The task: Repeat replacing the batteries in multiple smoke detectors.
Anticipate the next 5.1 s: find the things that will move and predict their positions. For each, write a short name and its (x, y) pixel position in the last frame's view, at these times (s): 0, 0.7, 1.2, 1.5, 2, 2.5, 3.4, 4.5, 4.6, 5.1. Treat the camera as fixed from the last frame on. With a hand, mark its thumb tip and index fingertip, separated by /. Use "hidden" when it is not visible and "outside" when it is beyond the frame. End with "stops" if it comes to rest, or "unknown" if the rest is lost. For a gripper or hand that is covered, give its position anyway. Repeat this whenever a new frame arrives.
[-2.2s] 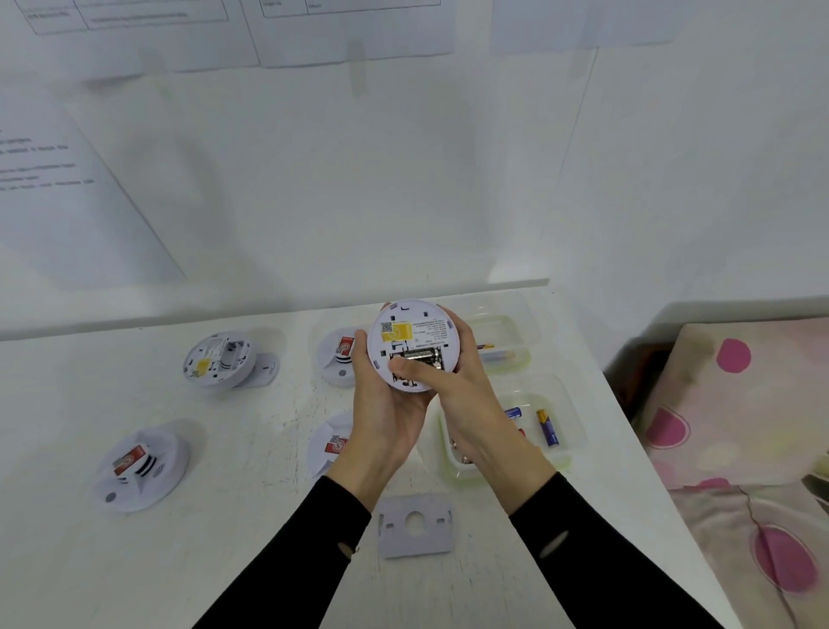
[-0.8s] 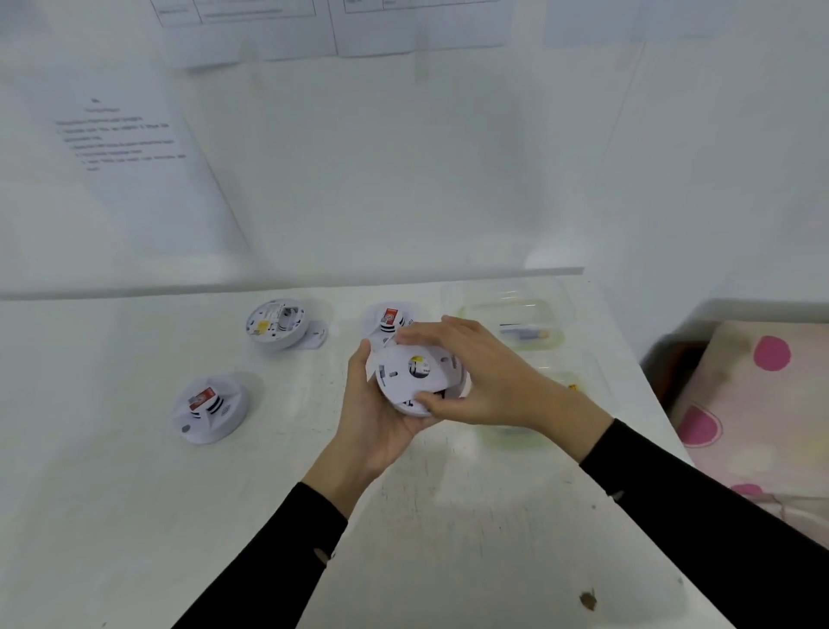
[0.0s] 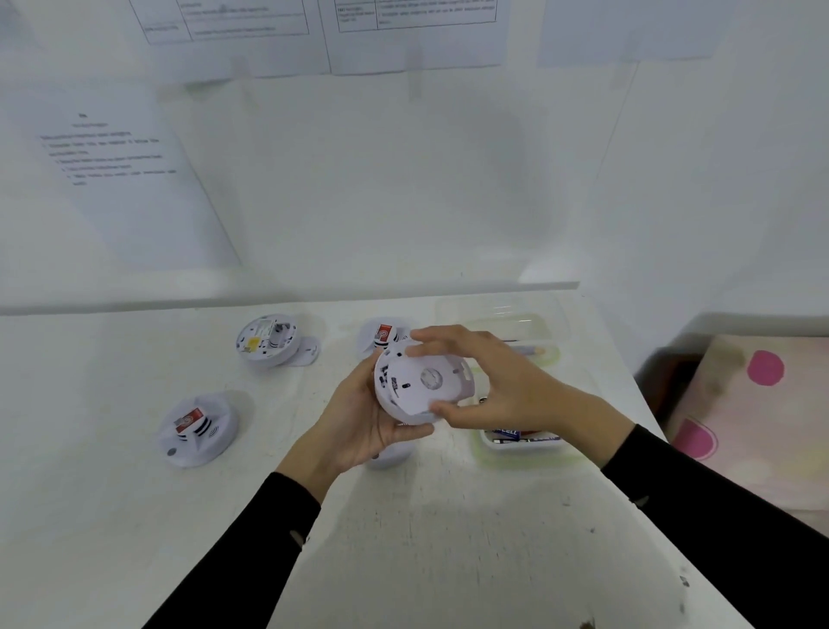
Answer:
white round smoke detector: (414, 383) (423, 393) (433, 379) (439, 370) (395, 378) (232, 395) (185, 342) (193, 343) stops
white round smoke detector: (268, 340) (268, 340) (268, 340) (268, 340) (268, 340) (268, 340) (282, 326) (493, 365) (498, 367) (478, 324)
white plastic mounting plate: (431, 380) (428, 388) (434, 377) (440, 367) (395, 375) hidden hidden hidden hidden hidden
white plastic mounting plate: (303, 351) (303, 351) (303, 351) (303, 351) (303, 351) (303, 351) (303, 351) (457, 494) (460, 492) (448, 493)
left hand: (395, 351)/(440, 363) (402, 348)/(444, 373) (430, 399)/(433, 361) (435, 380)/(423, 348) (365, 373)/(388, 362) (215, 365)/(240, 363) (178, 335)/(169, 319) (472, 527)/(457, 476) (480, 526)/(454, 478) (445, 294)/(496, 307)
right hand: (432, 405)/(413, 336) (429, 414)/(408, 342) (458, 337)/(431, 348) (466, 340)/(437, 345) (420, 366)/(420, 345) (256, 415)/(221, 378) (244, 352)/(295, 291) (472, 410)/(518, 320) (478, 411)/(520, 320) (470, 369)/(496, 274)

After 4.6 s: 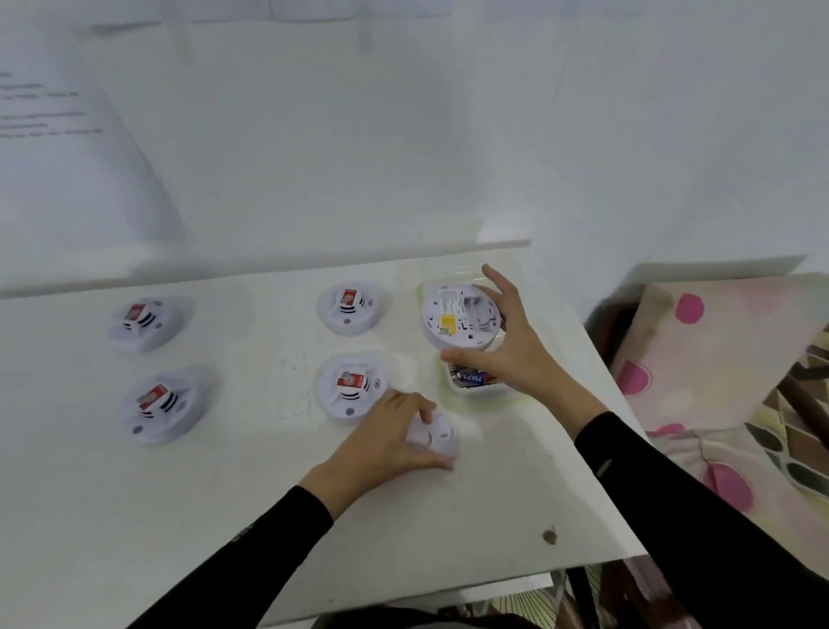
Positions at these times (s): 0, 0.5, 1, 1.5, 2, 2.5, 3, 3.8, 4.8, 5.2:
white round smoke detector: (461, 316) (441, 278) (411, 272) (403, 280) (403, 279) (408, 282) (406, 282) (400, 279) (400, 286) (408, 290)
blue and yellow AA battery: (469, 298) (469, 298) (469, 298) (461, 260) (444, 253) (421, 265) (417, 271) (410, 270) (410, 278) (419, 284)
blue and yellow AA battery: (487, 305) (487, 305) (487, 305) (487, 305) hidden hidden hidden hidden (434, 259) (430, 279)
left hand: (452, 460)/(427, 423) (408, 250)/(457, 261) (387, 240)/(425, 252) (381, 251)/(416, 258) (378, 252)/(418, 259) (380, 255)/(423, 264) (382, 257)/(421, 262) (377, 252)/(419, 260) (377, 259)/(414, 266) (385, 262)/(416, 267)
right hand: (445, 356)/(479, 270) (436, 318)/(455, 227) (484, 280)/(479, 278) (465, 260)/(463, 264) (458, 260)/(457, 247) (423, 285)/(429, 274) (420, 281)/(456, 251) (487, 298)/(487, 301) (436, 258)/(449, 250) (426, 265)/(422, 253)

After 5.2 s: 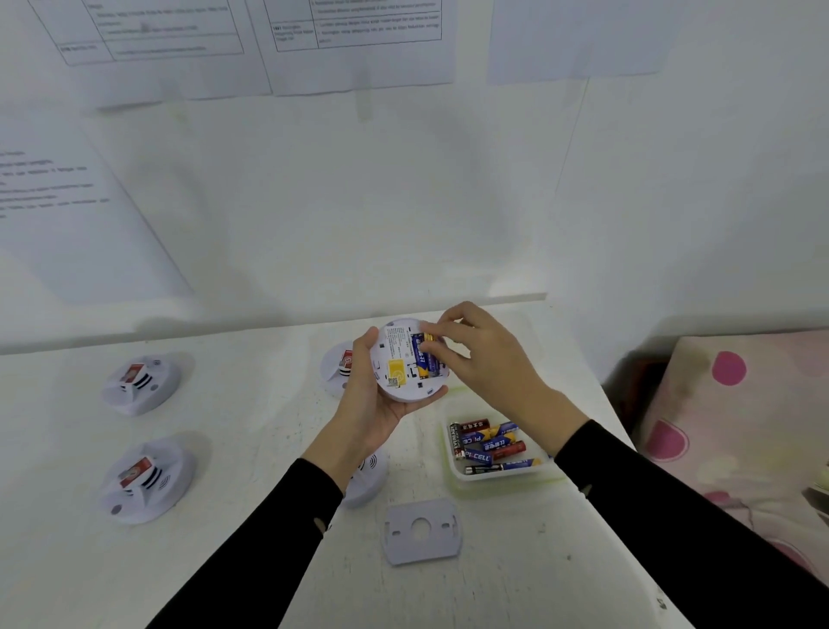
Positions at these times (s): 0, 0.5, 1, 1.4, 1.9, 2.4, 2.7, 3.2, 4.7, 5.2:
white round smoke detector: (409, 359) (419, 365) (409, 347) (419, 353) (391, 356) (333, 398) (329, 407) (363, 428) (374, 400) (332, 392)
white plastic mounting plate: (421, 530) (421, 530) (421, 530) (421, 530) (421, 530) (419, 533) (415, 531) (370, 432) (373, 400) hidden
blue and yellow AA battery: (420, 355) (426, 360) (420, 340) (428, 350) (401, 351) (343, 393) (338, 403) hidden hidden hidden
blue and yellow AA battery: (431, 353) (439, 360) (431, 334) (441, 349) (413, 349) (355, 390) (350, 400) hidden hidden hidden
left hand: (383, 333)/(418, 335) (387, 338)/(423, 337) (377, 320)/(417, 320) (388, 324)/(426, 324) (362, 328)/(400, 330) (298, 377)/(344, 373) (291, 387)/(342, 381) (331, 405)/(379, 402) (348, 404)/(353, 383) (282, 379)/(321, 387)
right hand: (426, 339)/(423, 324) (433, 335)/(450, 317) (443, 308)/(428, 309) (427, 318)/(427, 317) (432, 345)/(444, 331) (415, 564)/(401, 524) (415, 558)/(395, 518) (370, 465)/(355, 411) (393, 391)/(382, 377) (349, 411)/(337, 362)

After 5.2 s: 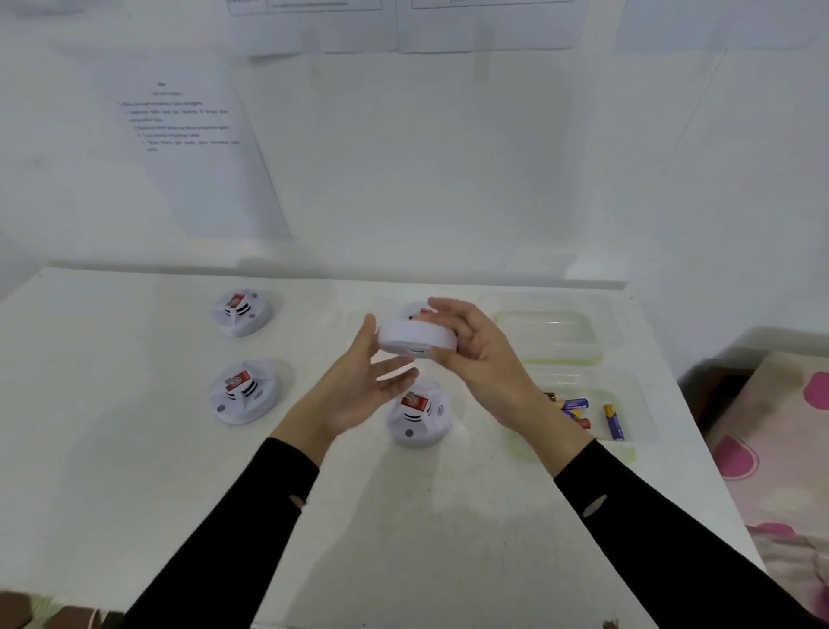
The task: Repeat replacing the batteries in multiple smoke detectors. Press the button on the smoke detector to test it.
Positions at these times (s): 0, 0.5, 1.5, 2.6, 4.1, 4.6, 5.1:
white round smoke detector: (417, 336) (333, 321) stops
left hand: (375, 316)/(405, 332) (320, 317)/(327, 313) (261, 333)/(232, 304) (408, 428)/(394, 378) (417, 432)/(403, 377) stops
right hand: (435, 352)/(431, 305) (412, 377)/(403, 358) (211, 423)/(259, 355) (410, 445)/(435, 384) (412, 445)/(440, 381) stops

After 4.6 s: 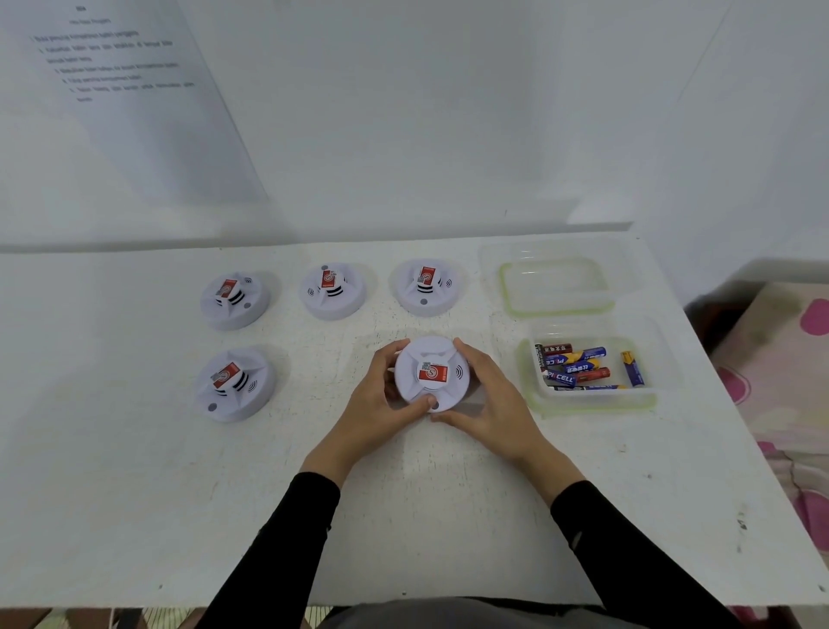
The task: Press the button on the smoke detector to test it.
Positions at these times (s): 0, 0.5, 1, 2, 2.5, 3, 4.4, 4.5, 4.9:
white round smoke detector: (233, 384) (233, 384) (233, 384) (233, 384) (236, 383) (247, 372) stops
white round smoke detector: (431, 374) (430, 374) (425, 379) (373, 383) stops
left hand: (435, 398)/(412, 342) (431, 394)/(412, 344) (405, 379)/(407, 350) (287, 383)/(301, 349) (183, 392)/(187, 368) (223, 390)/(223, 349) (237, 396)/(219, 347) (236, 396)/(220, 346) (221, 379)/(227, 346)
right hand: (431, 411)/(454, 342) (430, 412)/(454, 342) (430, 418)/(451, 346) (337, 397)/(357, 343) (247, 397)/(267, 358) (218, 415)/(263, 338) (225, 412)/(268, 348) stops

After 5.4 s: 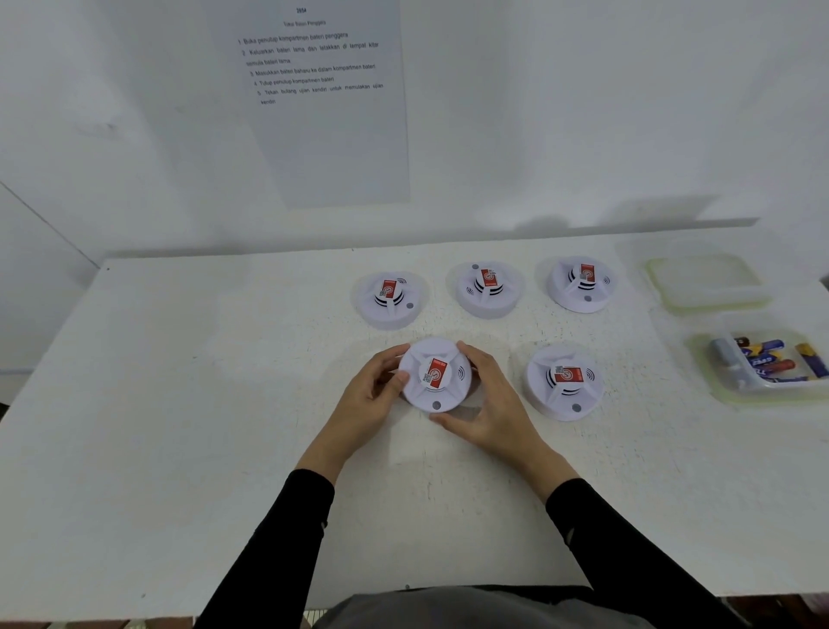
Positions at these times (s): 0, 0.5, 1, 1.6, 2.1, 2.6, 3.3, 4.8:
left hand: (406, 373)/(410, 349) (406, 372)/(410, 348) (406, 373)/(409, 347) (406, 373)/(408, 349) (407, 376)/(410, 358) (368, 288)/(349, 297) (370, 283)/(370, 270) (373, 284)/(372, 267)
right hand: (431, 410)/(457, 347) (432, 412)/(458, 347) (432, 412)/(458, 347) (431, 413)/(457, 347) (430, 420)/(453, 356) (432, 296)/(418, 276) (400, 308)/(418, 281) (399, 306)/(417, 281)

